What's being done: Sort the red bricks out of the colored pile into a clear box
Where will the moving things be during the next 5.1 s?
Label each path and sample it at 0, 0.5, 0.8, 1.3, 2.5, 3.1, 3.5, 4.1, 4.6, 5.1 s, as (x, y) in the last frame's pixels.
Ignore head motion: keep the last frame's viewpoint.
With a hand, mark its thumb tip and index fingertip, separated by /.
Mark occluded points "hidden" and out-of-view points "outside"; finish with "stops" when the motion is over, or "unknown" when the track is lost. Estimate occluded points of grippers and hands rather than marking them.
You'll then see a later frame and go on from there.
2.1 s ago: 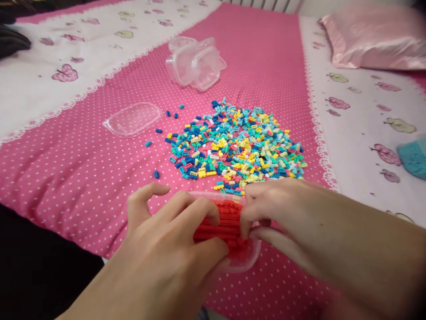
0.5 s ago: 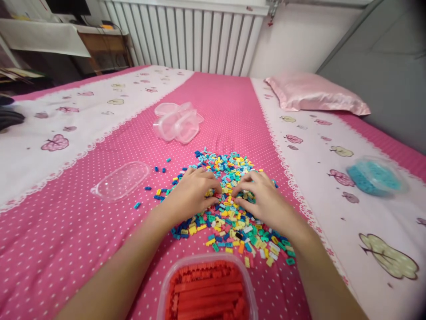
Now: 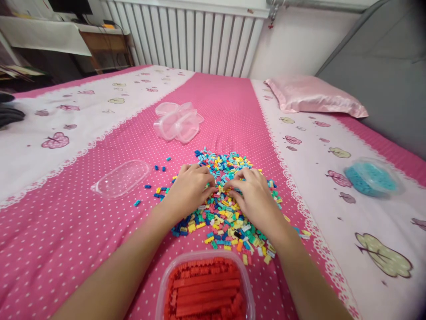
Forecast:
small red brick: hidden (223, 192) (228, 188) (229, 194) (181, 311) outside hidden hidden hidden hidden
small red brick: hidden hidden hidden (221, 194) hidden hidden (226, 212) (215, 241) (186, 306) (180, 303)
left hand: (217, 188)/(213, 189) (213, 195)/(214, 195) (213, 195)/(215, 196) (217, 194)/(222, 194) (214, 190)/(220, 194) (213, 190)/(219, 195) (224, 213)/(226, 211) (212, 196)/(213, 190) (211, 189)/(212, 187) (211, 189)/(212, 187)
right hand: (230, 190)/(226, 191) (227, 194)/(224, 194) (233, 190)/(231, 192) (232, 197)/(227, 196) (186, 302)/(186, 312) (186, 297)/outside (229, 218)/(231, 211) (221, 246)/(213, 248) (205, 292)/(189, 312) (197, 290)/(185, 309)

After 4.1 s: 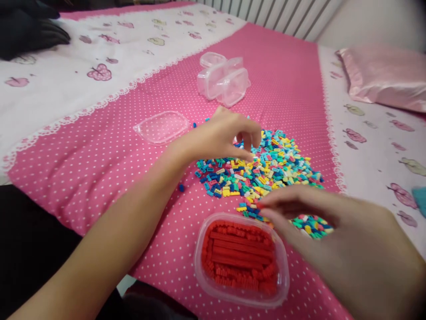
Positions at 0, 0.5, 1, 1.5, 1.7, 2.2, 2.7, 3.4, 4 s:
small red brick: (260, 205) (216, 249) (213, 245) hidden hidden hidden hidden hidden hidden
left hand: (258, 162)/(259, 157) (257, 155)/(257, 154) (256, 155)/(256, 154) (255, 156)/(255, 154) (255, 156)/(256, 153) (255, 155)/(255, 154) (242, 138)/(242, 141) (244, 150)/(249, 148) (239, 126)/(240, 130)
right hand: (265, 211)/(256, 211) (237, 244)/(218, 254) (232, 240)/(217, 251) (229, 238)/(215, 257) (228, 240)/(214, 255) (224, 242)/(215, 252) (290, 181)/(290, 182) (290, 163)/(285, 153) (287, 162)/(282, 152)

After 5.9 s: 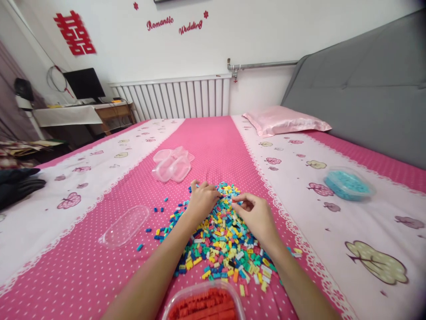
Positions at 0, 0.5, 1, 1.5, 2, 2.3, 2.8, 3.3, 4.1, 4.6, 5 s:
small red brick: (233, 200) (241, 195) (236, 199) (235, 200) (234, 202) (233, 201) (234, 200) (224, 213) (219, 216) (222, 217) (221, 223)
small red brick: hidden hidden hidden hidden hidden hidden (216, 192) (218, 211) (216, 215) (219, 218) (217, 224)
left hand: (218, 195)/(221, 197) (218, 200)/(221, 196) (214, 196)/(217, 196) (220, 200)/(222, 202) (212, 190)/(215, 190) (219, 195)/(219, 197) (217, 194)/(217, 193) (218, 211)/(216, 214) (223, 220)/(216, 215) (223, 222)/(222, 222) (220, 227)/(214, 224)
right hand: (232, 202)/(231, 202) (241, 196)/(241, 196) (236, 202)/(235, 201) (235, 203)/(233, 201) (235, 204)/(233, 202) (235, 203)/(233, 203) (236, 202)/(235, 201) (225, 213)/(223, 211) (218, 216)/(221, 213) (219, 219)/(224, 216) (219, 224)/(227, 221)

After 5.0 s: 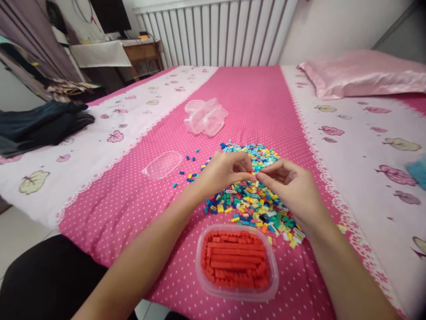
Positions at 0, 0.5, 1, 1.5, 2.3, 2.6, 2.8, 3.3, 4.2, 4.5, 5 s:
small red brick: (257, 175) (258, 177) (261, 176) (254, 181) (242, 208) (216, 236) (214, 236) hidden hidden hidden hidden
small red brick: (253, 175) (214, 236) (214, 238) (211, 246) hidden hidden hidden hidden hidden hidden hidden
left hand: (256, 178)/(249, 174) (208, 238)/(214, 234) (213, 239)/(213, 238) (206, 245)/(209, 250) (197, 238)/(219, 242) (192, 245)/(219, 240) (183, 244)/(209, 235) (193, 247)/(221, 239) (194, 243)/(221, 237) (198, 244)/(223, 243) (207, 241)/(226, 242)
right hand: (255, 175)/(263, 174) (255, 179)/(266, 176) (257, 178)/(267, 177) (251, 186)/(261, 184) (239, 211)/(247, 211) (221, 234)/(222, 241) (220, 235)/(220, 242) (226, 226)/(225, 231) (231, 227)/(230, 235) (229, 228)/(226, 235) (226, 227)/(226, 233)

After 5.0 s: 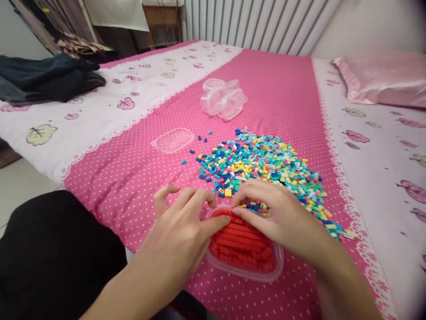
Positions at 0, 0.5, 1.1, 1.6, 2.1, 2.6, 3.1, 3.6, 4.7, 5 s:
left hand: (213, 216)/(231, 221) (213, 168)/(225, 170) (227, 143)/(233, 146) (226, 144)/(232, 147) (226, 143)/(232, 147) (249, 151)/(253, 152) (248, 165)/(247, 164) (259, 164)/(259, 164) (261, 168)/(258, 170) (260, 164)/(258, 166)
right hand: (233, 208)/(232, 214) (288, 166)/(285, 169) (246, 208)/(227, 218) (251, 207)/(234, 221) (250, 208)/(231, 222) (296, 164)/(285, 163) (274, 175)/(273, 161) (282, 168)/(275, 171) (278, 174)/(279, 174) (298, 165)/(300, 166)

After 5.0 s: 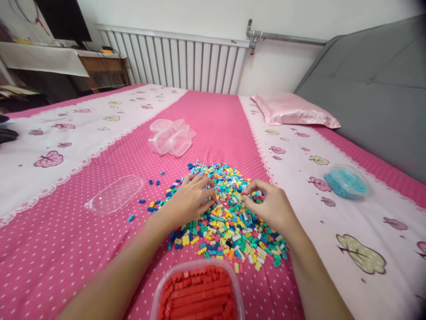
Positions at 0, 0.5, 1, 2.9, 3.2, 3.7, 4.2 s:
small red brick: (243, 194) (274, 186) (265, 195) (253, 181) (251, 182) (250, 182) (223, 194)
left hand: (215, 202)/(216, 203) (237, 216)/(247, 200) (226, 208)/(219, 210) unknown
right hand: (245, 196)/(246, 196) (278, 186)/(273, 189) (268, 189)/(263, 196) (257, 184)/(247, 183) (256, 185)/(245, 182) (257, 184)/(246, 182) (228, 193)/(219, 192)

